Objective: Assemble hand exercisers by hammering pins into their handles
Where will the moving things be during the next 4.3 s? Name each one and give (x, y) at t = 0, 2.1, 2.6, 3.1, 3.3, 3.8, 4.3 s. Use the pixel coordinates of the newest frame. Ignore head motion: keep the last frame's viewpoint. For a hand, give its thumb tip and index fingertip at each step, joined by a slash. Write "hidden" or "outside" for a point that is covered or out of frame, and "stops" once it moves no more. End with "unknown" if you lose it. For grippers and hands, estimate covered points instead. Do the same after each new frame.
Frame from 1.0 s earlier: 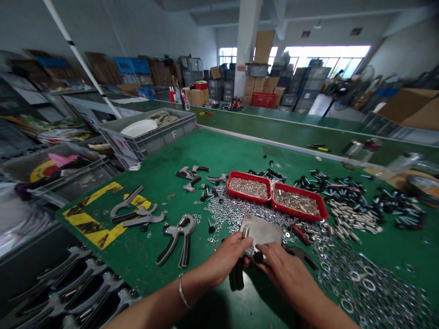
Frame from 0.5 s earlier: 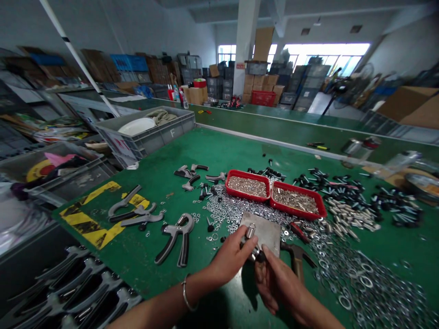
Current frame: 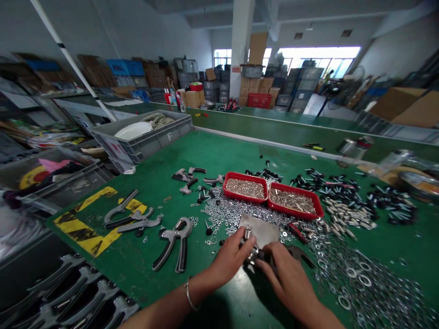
grey and black exerciser handle with knob and spring: (252, 253) (255, 231) stops
claw hammer with wooden handle: (298, 257) (302, 272) (304, 261) (300, 262) (301, 261) (301, 263) (307, 262)
left hand: (254, 240)/(254, 243) (283, 211)/(282, 211) (281, 202)/(280, 201) (288, 203)/(286, 197) (283, 194)/(285, 194) (257, 220)/(254, 225) (257, 220)/(254, 225)
right hand: (259, 258)/(258, 267) (296, 294)/(292, 274) (302, 278)/(300, 275) (297, 278)/(298, 274) (298, 279)/(299, 273) (299, 279)/(298, 273) (308, 275)/(300, 286)

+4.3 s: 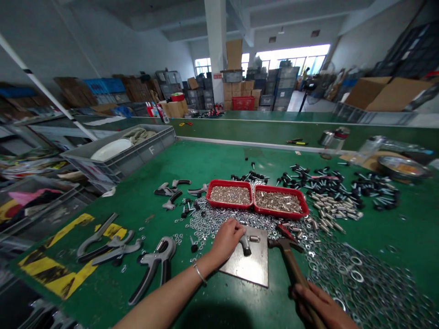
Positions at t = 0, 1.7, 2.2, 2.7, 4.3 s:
grey and black exerciser handle with knob and spring: (244, 241) (239, 243) (241, 267) (244, 304) (253, 326)
grey and black hooked exerciser handle: (116, 252) (116, 252) (116, 252) (116, 252) (260, 291)
claw hammer with wooden handle: (294, 270) hidden (293, 243) stops
left hand: (244, 228)/(242, 233) (254, 254)/(238, 223) (187, 252)/(193, 236) (101, 242)/(111, 229) unknown

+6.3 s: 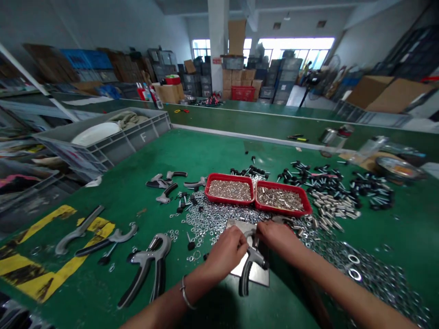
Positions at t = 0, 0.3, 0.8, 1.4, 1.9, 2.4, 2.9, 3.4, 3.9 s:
grey and black exerciser handle with knob and spring: (250, 253) (252, 256) (253, 258) (248, 252) (242, 261) (244, 253) (242, 250) (240, 255) (240, 255)
grey and black hooked exerciser handle: (246, 268) (245, 267) (245, 267) (253, 251) (259, 263) stops
claw hammer with wooden handle: (307, 285) (293, 247) (285, 251) (280, 263) (326, 295) (311, 288) stops
red-handled pliers: (292, 236) (292, 236) (292, 236) (292, 236) (292, 236) (297, 227) (269, 228) (256, 222) (270, 227)
left hand: (244, 242)/(245, 246) (246, 242)/(245, 247) (254, 244)/(251, 246) (250, 264)/(239, 228) (241, 245)/(236, 224) (250, 262)/(246, 245) (250, 256)/(244, 240) stops
right hand: (259, 233)/(260, 235) (283, 245)/(288, 241) (288, 257)/(287, 262) (281, 270)/(284, 277) (314, 274)/(315, 282) (291, 231)/(294, 231) (264, 226)/(265, 228) (256, 219)/(255, 225) (264, 228)/(264, 231)

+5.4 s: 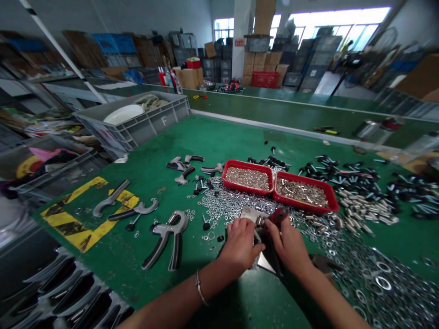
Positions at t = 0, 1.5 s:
red-handled pliers: (274, 218) (275, 210)
right hand: (268, 223)/(272, 223) (275, 208)/(266, 214)

